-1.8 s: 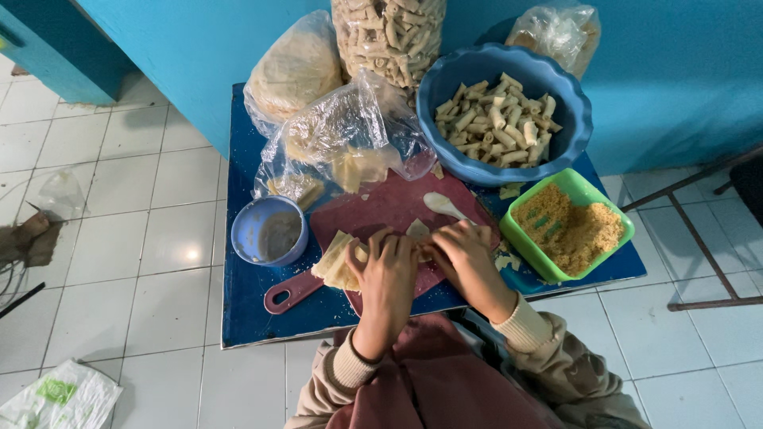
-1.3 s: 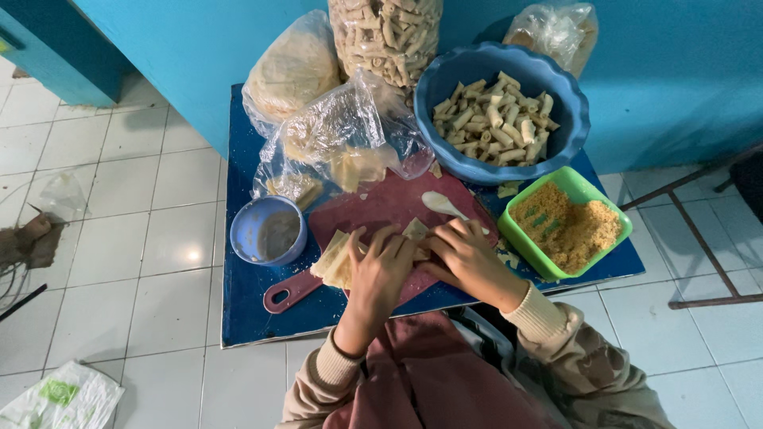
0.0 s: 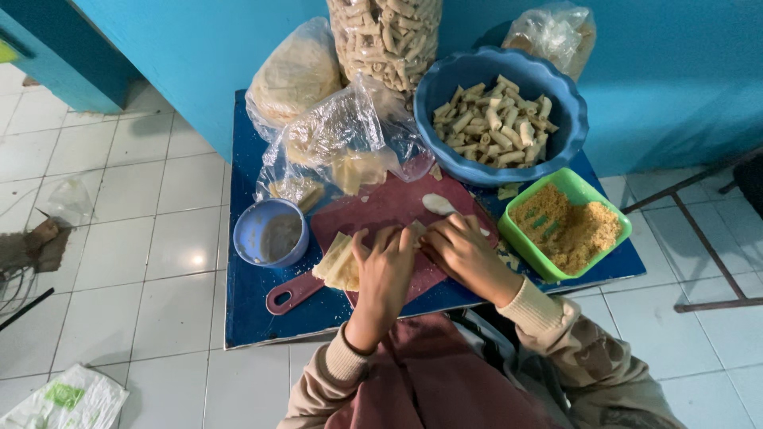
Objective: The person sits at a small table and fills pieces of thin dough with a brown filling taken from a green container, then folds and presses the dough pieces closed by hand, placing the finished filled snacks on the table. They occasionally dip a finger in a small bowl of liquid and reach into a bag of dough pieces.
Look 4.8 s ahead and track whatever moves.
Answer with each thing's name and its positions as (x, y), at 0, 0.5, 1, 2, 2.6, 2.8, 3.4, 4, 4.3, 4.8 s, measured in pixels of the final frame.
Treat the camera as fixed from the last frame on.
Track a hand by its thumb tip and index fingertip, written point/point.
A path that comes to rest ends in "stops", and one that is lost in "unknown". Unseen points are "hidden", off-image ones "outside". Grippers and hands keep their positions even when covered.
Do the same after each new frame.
thin dough wrapper: (417, 235) (419, 233) (435, 208) (486, 128) hidden hidden hidden hidden hidden hidden
stack of dough wrappers: (340, 263) (340, 263) (340, 263) (355, 259) stops
left hand: (410, 248)/(412, 232) (405, 248)/(412, 230) (403, 245)/(404, 212) (367, 272)/(368, 263) (360, 265)/(348, 252) (360, 266)/(346, 250) (364, 277)/(358, 262) (377, 286)/(367, 260) (378, 283)/(372, 268) (375, 286)/(374, 270)
right hand: (428, 251)/(424, 236) (435, 242)/(432, 226) (431, 249)/(419, 219) (472, 184)/(477, 147) (392, 282)/(382, 265) (386, 277)/(388, 263) (377, 274)/(381, 263) (390, 265)/(383, 259) (393, 267)/(385, 254) (385, 272)/(381, 256)

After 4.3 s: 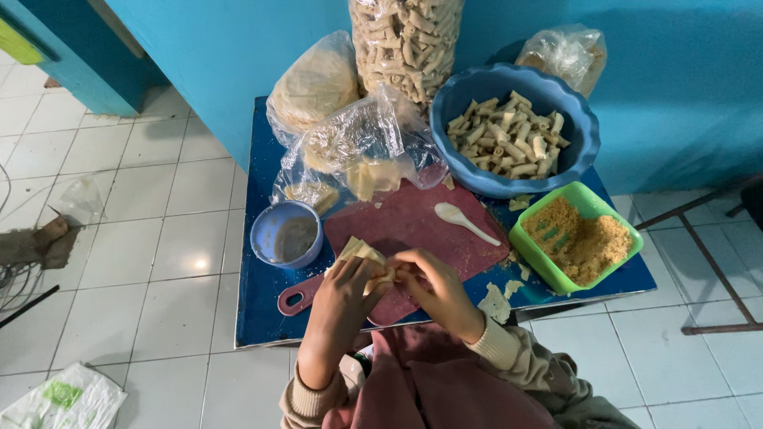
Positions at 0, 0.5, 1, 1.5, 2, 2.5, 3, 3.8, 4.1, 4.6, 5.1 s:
white plastic spoon: (461, 220) (461, 220) (461, 220) (461, 220) (461, 220) (461, 220) (461, 220) (454, 228) (453, 235) (452, 221) (448, 239)
thin dough wrapper: hidden hidden hidden hidden hidden (359, 271) (312, 249) (440, 253) (439, 252) (437, 249) (432, 255)
left hand: (387, 289)/(381, 274) (384, 292)/(383, 276) (391, 286)/(381, 273) (390, 286)/(379, 273) (375, 283)/(375, 273) (356, 276)/(352, 267) (300, 261)/(291, 251) (420, 272)/(424, 252) (422, 276)/(422, 257) stops
right hand: (402, 274)/(394, 260) (394, 278)/(390, 263) (399, 278)/(392, 264) (402, 273)/(394, 262) (402, 277)/(394, 265) (387, 293)/(378, 277) (384, 299)/(368, 279) (473, 243)/(458, 224) (475, 255)/(455, 230) (457, 235)/(450, 223) (456, 255)/(447, 241)

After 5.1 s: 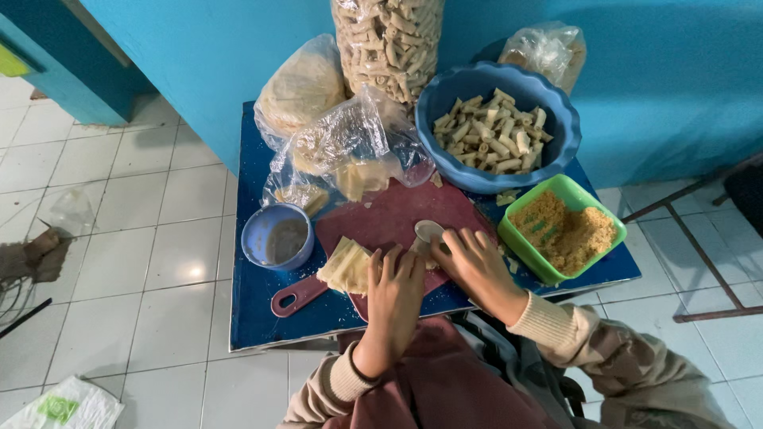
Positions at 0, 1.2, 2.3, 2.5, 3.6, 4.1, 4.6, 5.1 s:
white plastic spoon: (439, 236) (451, 217) stops
right hand: (448, 252)/(438, 238) (465, 240)/(456, 228) (452, 281)/(436, 255) (451, 282)/(433, 253) (449, 280)/(433, 254) (462, 273)/(433, 252) (537, 229)/(528, 214) (557, 232)/(542, 222)

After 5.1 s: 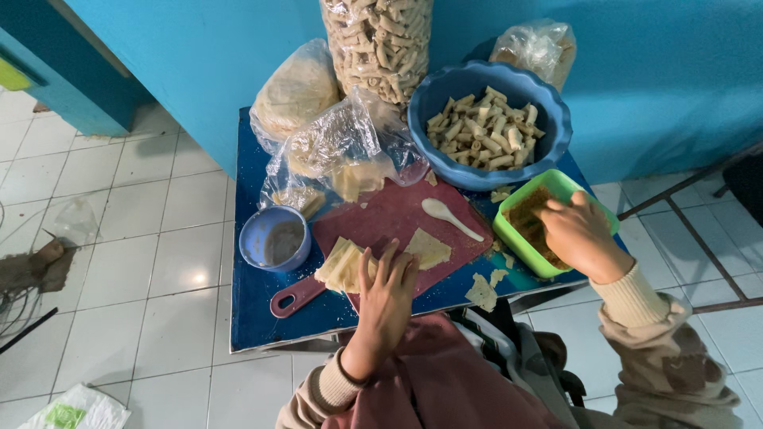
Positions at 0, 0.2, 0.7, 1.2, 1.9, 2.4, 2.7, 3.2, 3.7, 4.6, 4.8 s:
left hand: (406, 282)/(414, 255) (414, 278)/(414, 257) (412, 258)/(403, 247) (406, 264)/(395, 255) (417, 263)/(400, 244) (413, 258)/(403, 241) (416, 255)/(409, 249) (411, 272)/(414, 252) (420, 260)/(418, 253) (420, 266)/(416, 255) (418, 275)/(417, 264)
right hand: (555, 227)/(540, 218) (547, 239)/(538, 233) (548, 242)/(541, 238) (549, 229)/(553, 234) (423, 255)/(427, 250) (422, 257)/(422, 248) (442, 248)/(445, 242) (449, 256)/(451, 249) (434, 254)/(438, 239) (434, 262)/(427, 251) (434, 266)/(427, 252)

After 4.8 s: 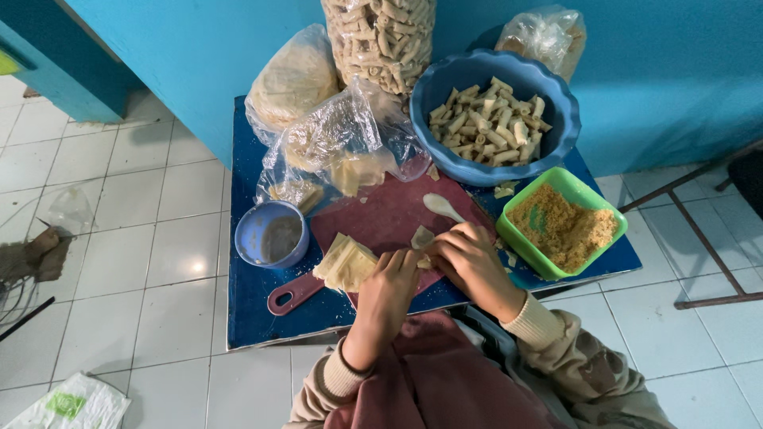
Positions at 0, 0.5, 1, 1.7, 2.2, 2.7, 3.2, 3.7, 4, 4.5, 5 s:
thin dough wrapper: (423, 245) (424, 242) (423, 241) (424, 240) (424, 240) (424, 237) (424, 237) (422, 233) (420, 232) (417, 229) (415, 227)
left hand: (418, 271)/(417, 260) (417, 254)/(412, 251) (422, 246)/(417, 241) (420, 253)/(415, 249) (417, 252)/(417, 243) (414, 239)/(414, 219) (414, 250)/(419, 227) (413, 251)/(415, 224) (419, 248)/(417, 225) (416, 239)/(411, 212) (382, 234)/(383, 197)
right hand: (435, 261)/(427, 247) (434, 261)/(428, 249) (436, 250)/(431, 235) (440, 258)/(430, 238) (442, 253)/(436, 234) (434, 248)/(428, 234) (436, 252)/(429, 232) (436, 247)/(426, 227) (436, 244)/(431, 226) (431, 240)/(422, 218) (422, 233)/(418, 225)

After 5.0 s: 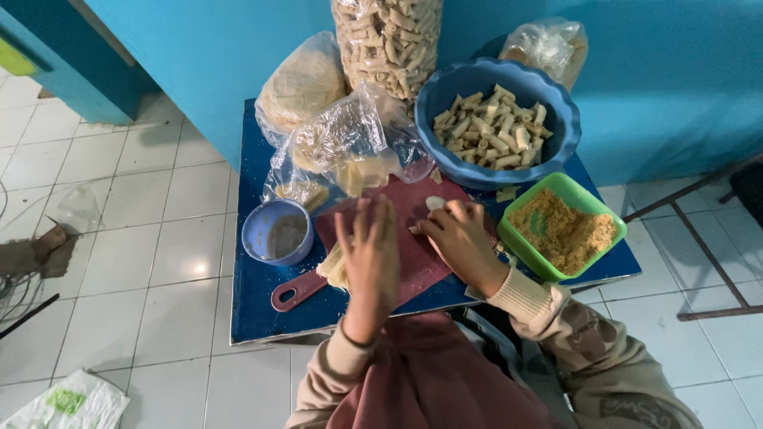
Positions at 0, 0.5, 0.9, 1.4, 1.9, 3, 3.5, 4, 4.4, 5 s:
thin dough wrapper: (417, 230) (419, 229) (420, 233) (433, 233) (437, 241) hidden hidden hidden hidden hidden
thin dough wrapper: hidden hidden hidden hidden hidden hidden (369, 259) (367, 264) (366, 264) (390, 241)
stack of dough wrappers: (342, 266) (359, 265) (362, 264) (362, 261) (362, 261) (365, 258) (366, 262) (363, 261) (361, 260) (371, 266)
left hand: (384, 236)/(386, 199) (353, 263)/(362, 232) (365, 268)/(366, 241) (363, 272)/(362, 250) (375, 287)/(366, 250) (377, 284)/(368, 260) (359, 265)/(354, 253) (366, 294)/(350, 249) (356, 276)/(354, 258) (375, 244)/(374, 232)
right hand: (424, 236)/(421, 228) (423, 237)/(420, 229) (424, 241)/(419, 232) (447, 230)/(426, 232) (443, 247)/(428, 247) (413, 249)/(405, 238) (384, 272)/(384, 251) (378, 287)/(382, 268) (381, 270)/(380, 262) (407, 239)/(404, 227)

